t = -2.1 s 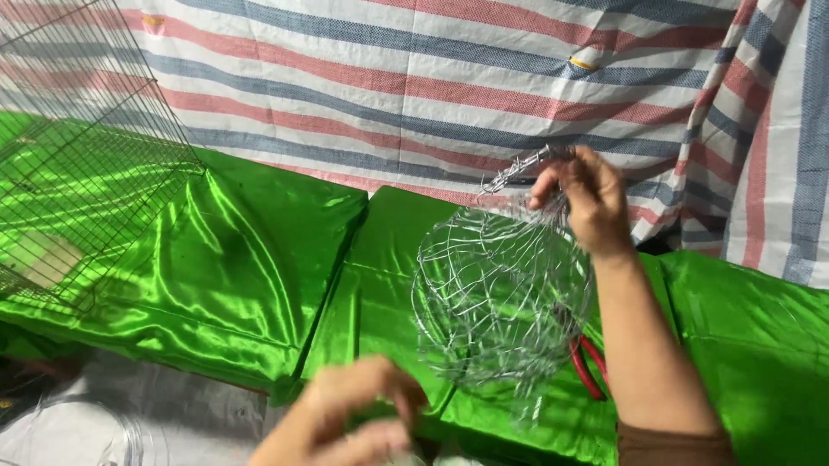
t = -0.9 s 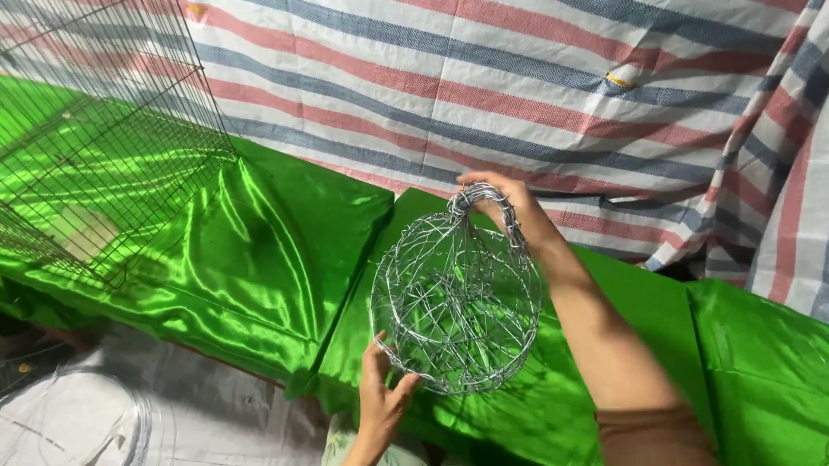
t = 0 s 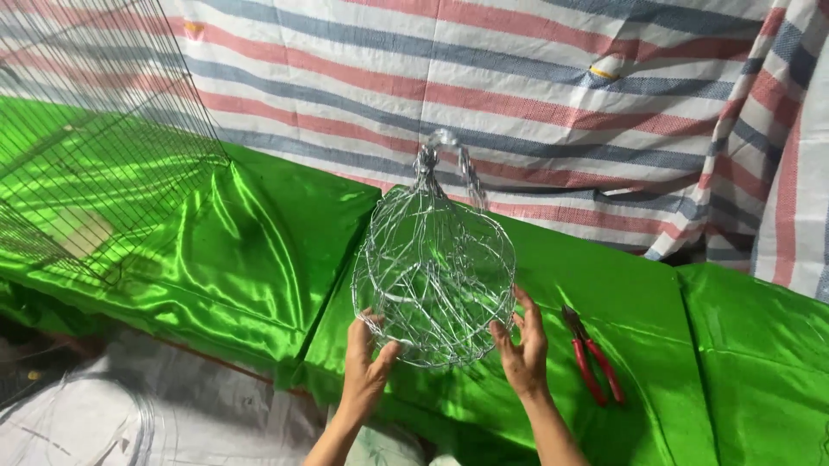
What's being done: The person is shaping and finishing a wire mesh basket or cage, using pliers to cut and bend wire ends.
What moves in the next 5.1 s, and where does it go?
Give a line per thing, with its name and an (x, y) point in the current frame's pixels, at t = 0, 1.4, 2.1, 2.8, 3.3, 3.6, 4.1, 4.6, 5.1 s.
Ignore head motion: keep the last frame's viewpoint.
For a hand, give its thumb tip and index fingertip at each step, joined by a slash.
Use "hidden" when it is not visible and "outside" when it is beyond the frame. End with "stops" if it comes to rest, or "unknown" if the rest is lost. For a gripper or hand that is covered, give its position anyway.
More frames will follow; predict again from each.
silver wire cage with hook: (434, 272) (418, 263) (415, 264) (409, 268) (406, 269) (401, 266) (415, 268) (410, 277) (410, 287)
left hand: (393, 342)/(384, 317) (367, 303)/(341, 276) (357, 304)/(336, 273) (352, 312)/(332, 280) (346, 313)/(329, 277) (335, 317)/(325, 280) (358, 317)/(344, 275) (364, 321)/(369, 281) (363, 329)/(374, 286)
right hand: (495, 325)/(515, 289) (468, 336)/(493, 291) (456, 344)/(474, 308) (475, 320)/(484, 298) (478, 327)/(488, 296) (495, 319)/(494, 294) (494, 350)/(504, 311) (555, 386)/(600, 367) (514, 399)/(519, 343)

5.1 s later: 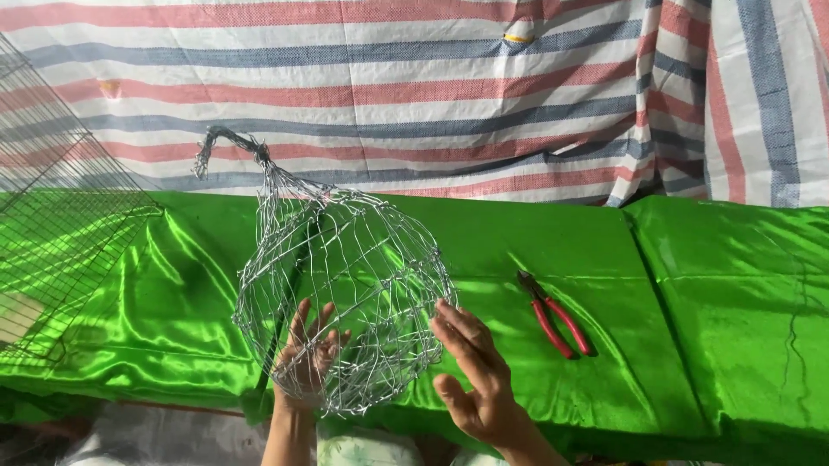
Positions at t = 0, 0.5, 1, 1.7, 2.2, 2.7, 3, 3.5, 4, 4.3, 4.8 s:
silver wire cage with hook: (345, 291) (334, 303) (337, 304) (306, 323) (312, 315) (342, 275) (386, 263) (384, 264) (383, 265) (392, 274) (380, 264)
left hand: (300, 345)/(309, 299) (293, 355)/(306, 304) (299, 354)/(309, 308) (281, 375)/(291, 316) (286, 371)/(292, 316) (294, 348)/(272, 305) (355, 333)/(317, 302) (376, 347)/(333, 303) (368, 352)/(332, 305) (369, 361)/(326, 314) (374, 368)/(370, 347)
right hand: (435, 378)/(434, 321) (443, 352)/(443, 321) (430, 353)/(410, 322) (508, 289)/(502, 261) (507, 304)/(478, 290) (544, 317)/(550, 291) (537, 334)/(543, 310) (428, 308)/(431, 288) (413, 298)/(417, 278) (416, 304)/(414, 281) (412, 298)/(408, 272)

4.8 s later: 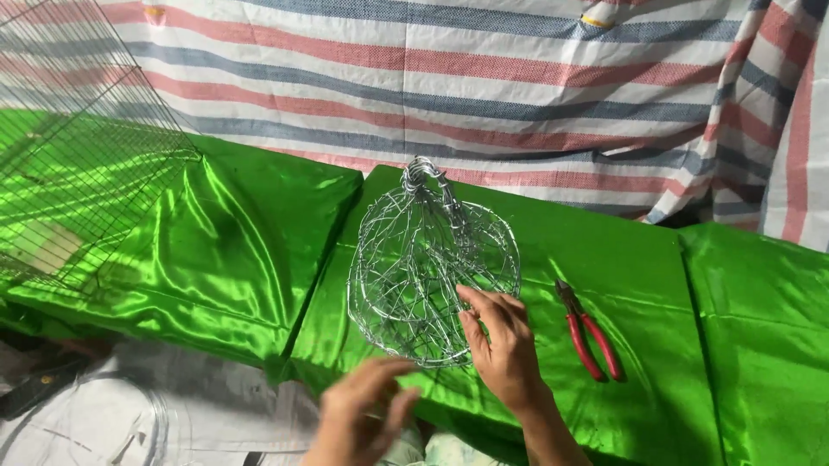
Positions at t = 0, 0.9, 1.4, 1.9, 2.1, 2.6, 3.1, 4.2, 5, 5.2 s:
silver wire cage with hook: (433, 274) (420, 272) (414, 275) (434, 272) (447, 278) (467, 280) (445, 266) (475, 296) (415, 268) (415, 267)
left hand: (414, 386)/(412, 362) (423, 327)/(412, 319) (415, 329)/(411, 341) (351, 291)/(345, 265) (381, 294)/(374, 268) (400, 305)/(400, 281) (407, 329)/(395, 299) (369, 284)/(371, 259) (384, 334)/(347, 291) (387, 343)/(353, 301)
right hand: (461, 317)/(463, 289) (424, 299)/(424, 283) (414, 299)/(429, 286) (472, 288)/(477, 283) (498, 293)/(503, 275) (531, 287)/(530, 275) (533, 261)/(533, 256) (568, 304)/(572, 284) (506, 260)/(509, 240) (506, 264)/(505, 239)

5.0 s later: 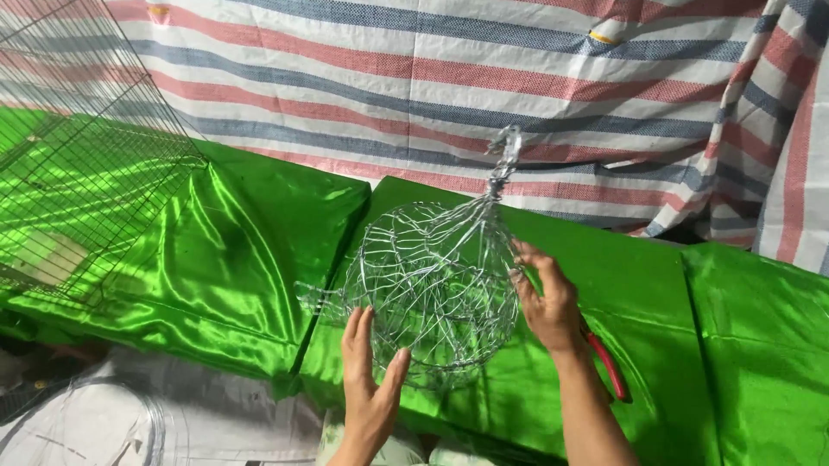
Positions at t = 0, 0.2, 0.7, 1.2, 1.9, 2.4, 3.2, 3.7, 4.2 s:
silver wire cage with hook: (434, 287) (432, 285) (431, 298) (433, 299) (434, 300) (435, 300) (435, 298) (441, 299) (455, 287)
left hand: (405, 354)/(366, 310) (405, 361)/(370, 318) (405, 372)/(388, 354) (431, 370)/(432, 348) (435, 359)/(428, 374) (446, 360)/(436, 361) (403, 356)/(390, 332) (399, 348)/(362, 294) (386, 324)/(360, 264)
right hand: (521, 279)/(525, 260) (520, 283)/(520, 258) (554, 314)/(552, 299) (461, 352)/(442, 341) (435, 353)/(437, 338) (449, 348)/(442, 337) (518, 349)/(535, 324) (503, 349)/(509, 323) (487, 353)/(517, 302)

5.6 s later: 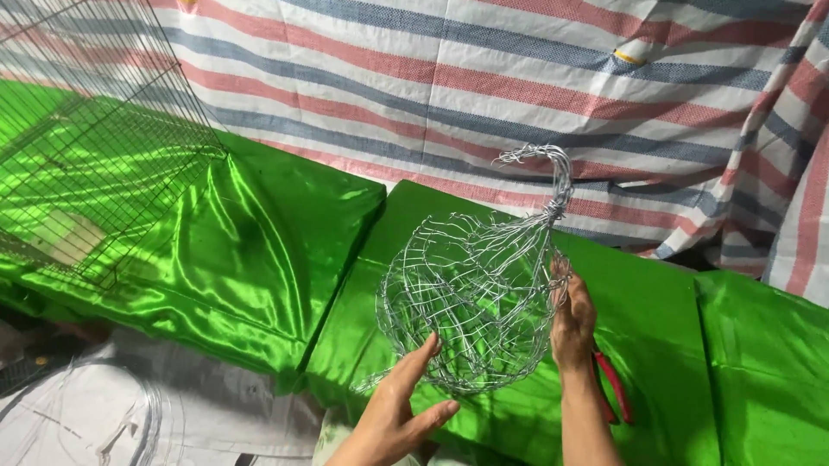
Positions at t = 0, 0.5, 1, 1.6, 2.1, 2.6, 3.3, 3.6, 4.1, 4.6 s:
silver wire cage with hook: (469, 298) (476, 303) (480, 302) (492, 308) (492, 308) (481, 314) (488, 318) (486, 321) (481, 320) (482, 273)
left hand: (457, 406)/(434, 334) (464, 409)/(446, 348) (461, 400)/(452, 352) (438, 301)/(422, 260) (485, 287)/(469, 241) (544, 272)/(537, 244) (568, 224)/(590, 234) (575, 228)/(597, 233) (586, 227)/(582, 241) (535, 230)/(539, 214)
right hand: (565, 291)/(556, 276) (569, 318)/(572, 299) (580, 331)/(586, 314) (535, 338)/(552, 312) (575, 267)/(587, 240) (563, 244)/(558, 242) (554, 254)/(550, 242) (551, 257)/(550, 236) (552, 247)/(548, 242) (618, 290)/(643, 257)

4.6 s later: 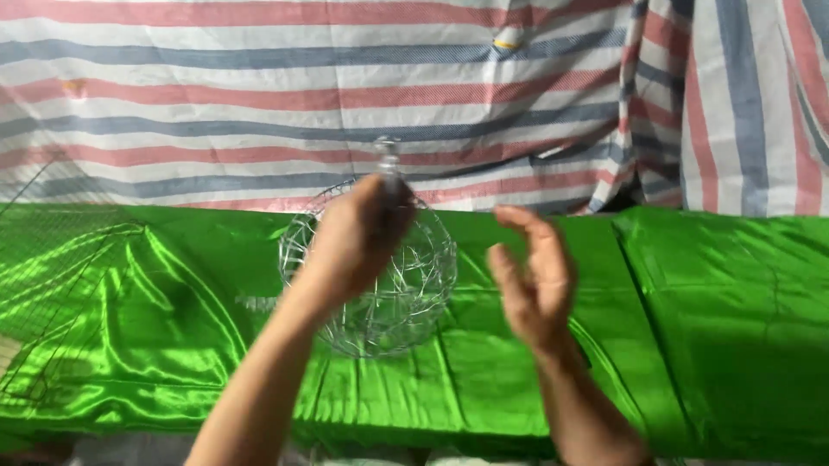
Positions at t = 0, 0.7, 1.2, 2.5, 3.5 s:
silver wire cage with hook: (372, 269) (397, 295) (377, 314) (346, 316) (365, 326)
red-handled pliers: hidden (540, 327) (544, 322) (402, 291) (406, 302)
left hand: (410, 218)/(410, 203) (349, 193)/(357, 218) (284, 199)/(316, 212) (244, 214)/(281, 220) (285, 237)/(319, 242)
right hand: (491, 250)/(505, 216) (532, 347)/(549, 335) (543, 334)/(556, 346) (440, 335)/(413, 305) (460, 346)/(441, 336)

